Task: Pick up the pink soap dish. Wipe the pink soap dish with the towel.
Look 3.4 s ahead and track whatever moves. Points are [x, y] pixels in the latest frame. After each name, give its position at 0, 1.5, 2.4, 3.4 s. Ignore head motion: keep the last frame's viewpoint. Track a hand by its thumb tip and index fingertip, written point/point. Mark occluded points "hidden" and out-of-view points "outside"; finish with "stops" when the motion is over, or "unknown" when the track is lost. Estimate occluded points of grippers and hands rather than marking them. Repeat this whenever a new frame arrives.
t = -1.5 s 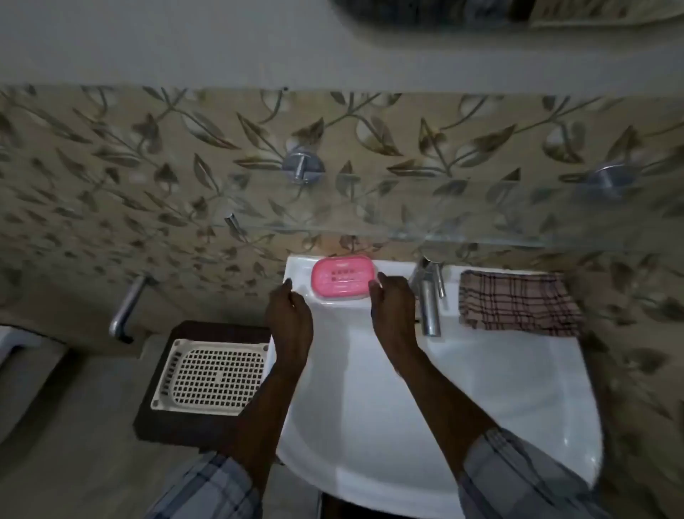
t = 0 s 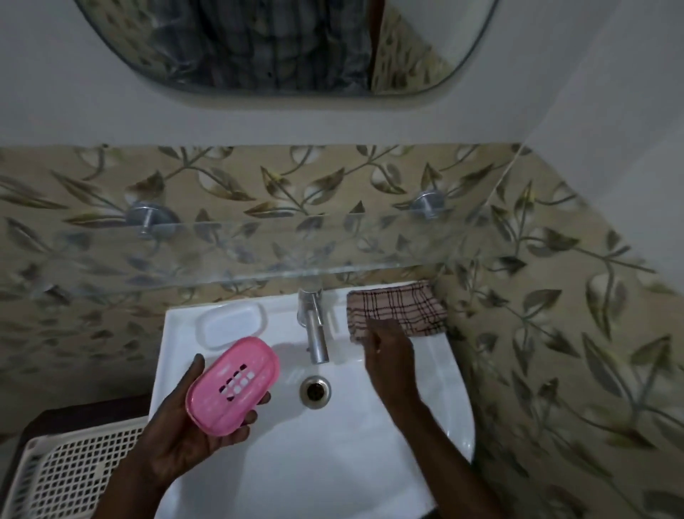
pink soap dish: [233, 386] [275, 400] [261, 405] [261, 392]
plaid towel: [395, 311] [299, 378] [278, 400] [290, 435]
left hand: [203, 361]/[256, 380] [273, 380]/[300, 395] [263, 374]/[286, 395] [256, 364]/[283, 368]
right hand: [372, 338]/[364, 333] [298, 392]/[293, 368] [285, 403]/[261, 385] [279, 368]/[281, 361]

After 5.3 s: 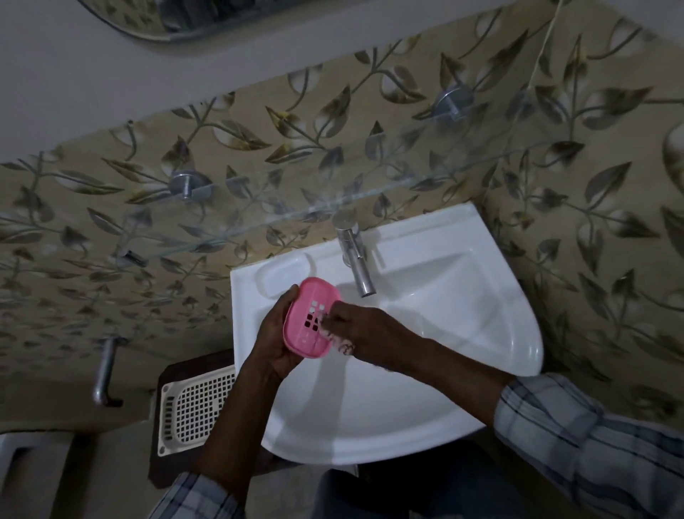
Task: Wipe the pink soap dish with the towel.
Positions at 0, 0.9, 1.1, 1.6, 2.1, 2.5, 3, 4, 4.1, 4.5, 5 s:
pink soap dish: [312, 318] [319, 296] [317, 299] [312, 301] [304, 303] [307, 319] [309, 323] [302, 304] [306, 303] [292, 282] [286, 282]
plaid towel: [338, 337] [350, 359] [341, 356] [369, 340] [353, 292] [313, 316] [314, 313] [321, 299] [328, 302] [319, 369] [317, 363]
left hand: [297, 294]/[323, 298] [305, 274]/[328, 278] [305, 279]/[328, 287] [293, 279]/[320, 281] [285, 277]/[313, 282] [302, 283]/[328, 293] [310, 286]/[332, 291] [289, 272]/[313, 270] [289, 275]/[313, 272] [283, 262]/[287, 252] [276, 266]/[285, 266]
right hand: [344, 326]/[325, 317] [324, 334]/[316, 317] [324, 322]/[314, 303] [344, 310]/[341, 293] [354, 282]/[355, 276] [314, 330]/[303, 294] [323, 312]/[301, 299] [305, 275]/[299, 264] [307, 274]/[306, 270] [302, 305]/[307, 313] [293, 316]/[290, 310]

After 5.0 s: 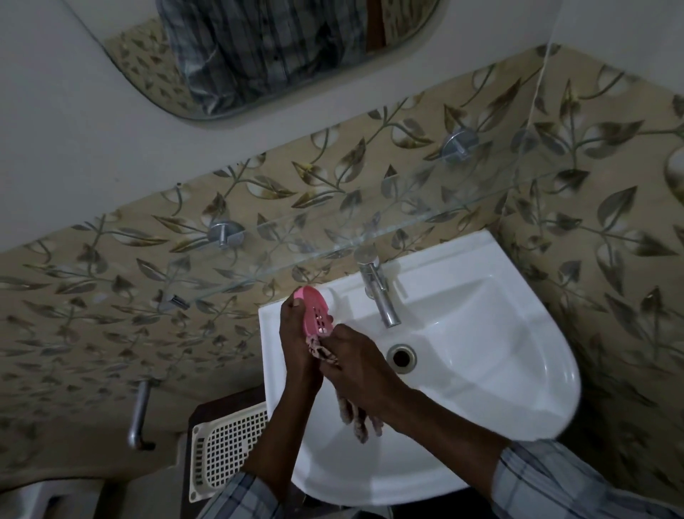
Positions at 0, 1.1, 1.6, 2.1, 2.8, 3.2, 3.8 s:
pink soap dish: [314, 317] [317, 317] [311, 319] [322, 324] [298, 339] [309, 353] [318, 344]
plaid towel: [349, 396] [359, 397] [375, 388] [360, 354] [382, 349] [314, 353] [320, 330]
left hand: [304, 302]/[312, 301] [306, 301]/[313, 297] [285, 307]/[316, 293] [324, 304]/[306, 291] [289, 318]/[328, 322] [313, 319]/[338, 329] [314, 315]/[337, 319]
right hand: [323, 350]/[320, 343] [334, 338]/[340, 346] [340, 340]/[347, 341] [338, 350]/[353, 347] [377, 335]/[370, 327] [323, 345]/[302, 331] [330, 342]/[321, 324]

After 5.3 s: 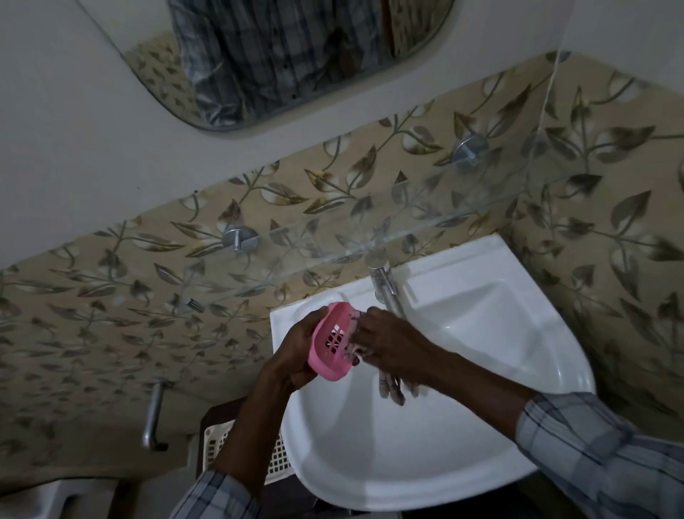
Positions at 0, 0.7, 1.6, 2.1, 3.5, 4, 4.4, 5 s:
pink soap dish: [333, 341] [331, 334] [330, 333] [335, 331] [313, 334] [308, 330] [308, 335] [327, 340]
plaid towel: [374, 362] [359, 371] [349, 318] [340, 355] [373, 339] [362, 342] [377, 318] [351, 361]
left hand: [329, 312]/[351, 318] [325, 309]/[346, 314] [319, 305]/[344, 309] [317, 313]/[335, 312] [303, 319]/[338, 318] [296, 311]/[329, 308] [290, 307]/[329, 320] [318, 310]/[342, 321]
right hand: [364, 350]/[358, 346] [351, 324]/[347, 312] [357, 324]/[337, 309] [347, 361]/[338, 359] [368, 317]/[366, 304] [357, 343]/[354, 332] [362, 305]/[363, 296] [357, 356]/[338, 344]

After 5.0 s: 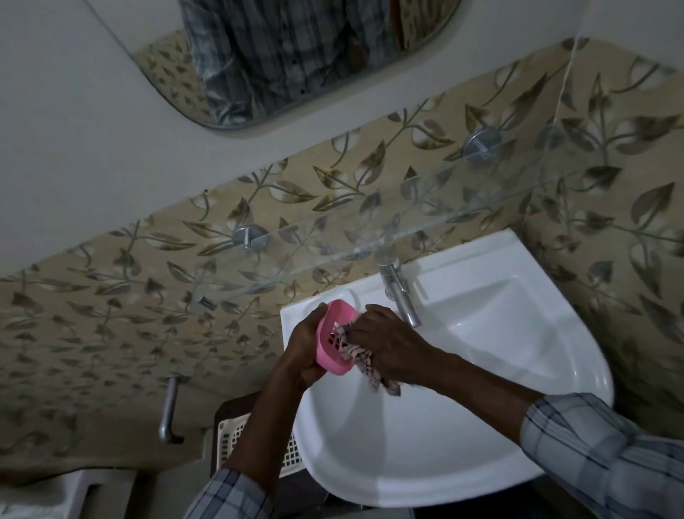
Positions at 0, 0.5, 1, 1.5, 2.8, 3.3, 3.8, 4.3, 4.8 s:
pink soap dish: [337, 337] [320, 325] [347, 336] [340, 331] [331, 307] [337, 335] [337, 322] [328, 327] [335, 336]
plaid towel: [361, 358] [377, 344] [357, 332] [353, 315] [364, 369] [346, 322] [365, 340] [392, 334] [393, 355]
left hand: [328, 307]/[352, 318] [304, 304]/[329, 305] [336, 311]/[364, 311] [332, 300]/[358, 306] [314, 294]/[343, 296] [326, 301]/[353, 313] [338, 327]/[339, 317] [305, 306]/[340, 307] [339, 320]/[340, 311]
right hand: [367, 353]/[348, 341] [376, 314]/[358, 302] [355, 320]/[358, 305] [375, 325]/[353, 318] [348, 329]/[329, 318] [359, 333]/[342, 329] [357, 309]/[352, 310] [379, 294]/[367, 291] [374, 320]/[366, 320]

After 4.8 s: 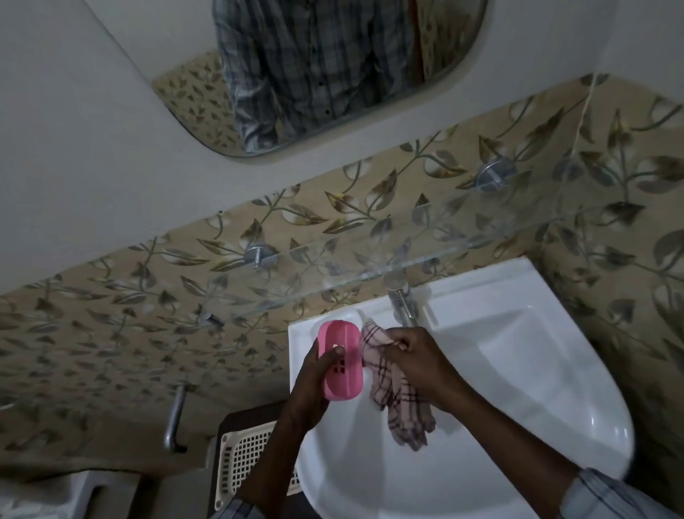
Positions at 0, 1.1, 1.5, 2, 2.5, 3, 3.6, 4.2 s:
pink soap dish: [340, 361] [342, 354] [346, 356] [339, 366] [350, 375] [341, 344] [330, 360] [340, 362]
plaid towel: [398, 385] [366, 412] [360, 333] [369, 337] [353, 332] [368, 413] [369, 405] [347, 384]
left hand: [344, 345]/[347, 334] [341, 349]/[340, 339] [354, 356]/[355, 358] [340, 366]/[349, 357] [359, 366]/[362, 369] [341, 335]/[345, 341] [329, 333]/[338, 340] [326, 335]/[363, 348]
right hand: [379, 347]/[372, 347] [354, 371]/[347, 360] [358, 352]/[351, 331] [352, 363]/[340, 330] [357, 344]/[355, 324] [350, 348]/[353, 356] [365, 374]/[352, 359] [355, 398]/[328, 370]

